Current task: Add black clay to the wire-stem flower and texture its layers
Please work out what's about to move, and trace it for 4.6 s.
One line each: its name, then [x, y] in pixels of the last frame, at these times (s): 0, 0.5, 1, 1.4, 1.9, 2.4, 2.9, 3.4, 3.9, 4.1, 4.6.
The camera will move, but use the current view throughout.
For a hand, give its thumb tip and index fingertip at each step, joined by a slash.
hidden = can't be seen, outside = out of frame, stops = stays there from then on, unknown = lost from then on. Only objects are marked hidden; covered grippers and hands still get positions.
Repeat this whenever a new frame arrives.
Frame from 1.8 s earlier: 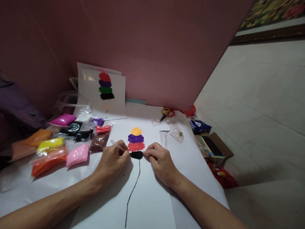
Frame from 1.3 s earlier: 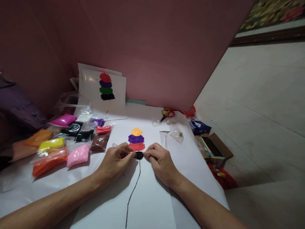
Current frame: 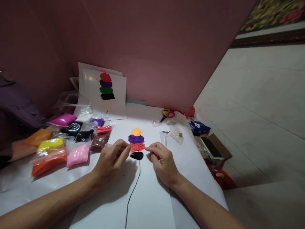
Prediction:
small clear plastic fork: [119, 150] [146, 165] [150, 150] [148, 150] [148, 149] [150, 149] [152, 148] [154, 149] [155, 151] [153, 152] [152, 154]
left hand: [129, 148]/[129, 152] [140, 164]/[146, 150] [147, 184]/[142, 188] [147, 183]/[143, 188] stops
right hand: [152, 153]/[142, 151] [146, 164]/[142, 168] [143, 149]/[146, 151] [143, 149]/[144, 151] [144, 149]/[143, 152] [146, 148]/[145, 151] [147, 148]/[148, 150] [148, 148]/[150, 150] [148, 149]/[151, 151] [145, 151]/[149, 154] [143, 152]/[148, 156]

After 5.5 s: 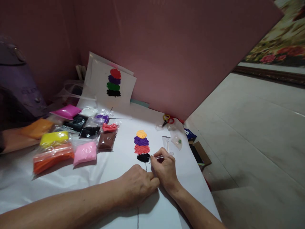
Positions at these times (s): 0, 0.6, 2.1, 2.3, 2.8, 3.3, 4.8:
small clear plastic fork: [159, 158] [161, 157] [161, 152] [161, 151] [157, 151] [157, 152] [159, 151]
right hand: [153, 156]/[156, 161] [154, 155]/[157, 159] [154, 149]/[156, 152] [155, 149]/[157, 152] [150, 150]/[153, 152] [150, 152]/[152, 154] [153, 150]/[155, 152]

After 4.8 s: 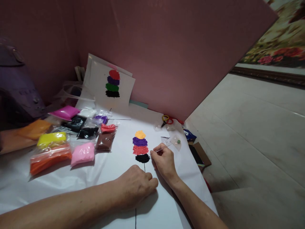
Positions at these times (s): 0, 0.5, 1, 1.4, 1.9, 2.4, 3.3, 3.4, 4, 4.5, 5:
small clear plastic fork: [158, 151] [158, 151] [158, 151] [161, 151] [164, 154] [149, 145] [143, 147] [140, 145] [134, 148] stops
left hand: [147, 184]/[147, 188] [147, 185]/[147, 189] [147, 185]/[147, 188] [148, 185]/[148, 188] [147, 185]/[148, 188] [146, 185]/[148, 188] [147, 153]/[147, 158] [144, 149]/[143, 156] [142, 148]/[139, 154] [142, 150]/[139, 153] [140, 151]/[139, 154]

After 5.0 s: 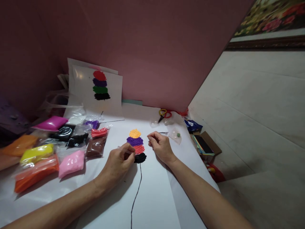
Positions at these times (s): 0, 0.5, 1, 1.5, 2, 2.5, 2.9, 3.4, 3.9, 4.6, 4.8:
left hand: [133, 153]/[134, 155] [131, 154]/[133, 155] [131, 154]/[133, 156] [134, 153]/[135, 155] [134, 154]/[135, 157] [132, 153]/[133, 158] [130, 153]/[132, 155] [133, 155]/[134, 158] [130, 154]/[132, 159] stops

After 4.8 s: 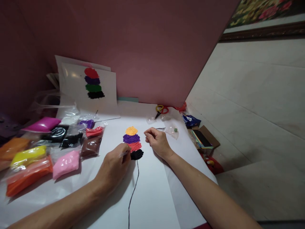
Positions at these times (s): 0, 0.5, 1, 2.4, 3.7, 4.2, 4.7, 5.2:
small clear plastic fork: [125, 153] [120, 155] [123, 151] [118, 151] [114, 153] [115, 151] stops

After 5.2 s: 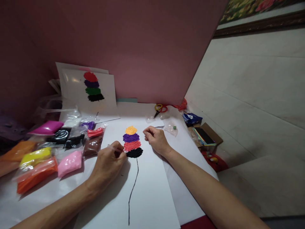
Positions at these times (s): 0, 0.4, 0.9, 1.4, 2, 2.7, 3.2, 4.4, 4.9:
small clear plastic fork: [116, 149] [108, 148] [114, 151] [118, 153] [121, 154] stops
left hand: [122, 152]/[124, 154] [120, 149]/[121, 150] [124, 153]/[123, 157] [126, 155]/[126, 157] [127, 155]/[128, 158] [125, 157]/[124, 161] [123, 158]/[123, 161] [128, 155]/[129, 158] [127, 157]/[126, 162]

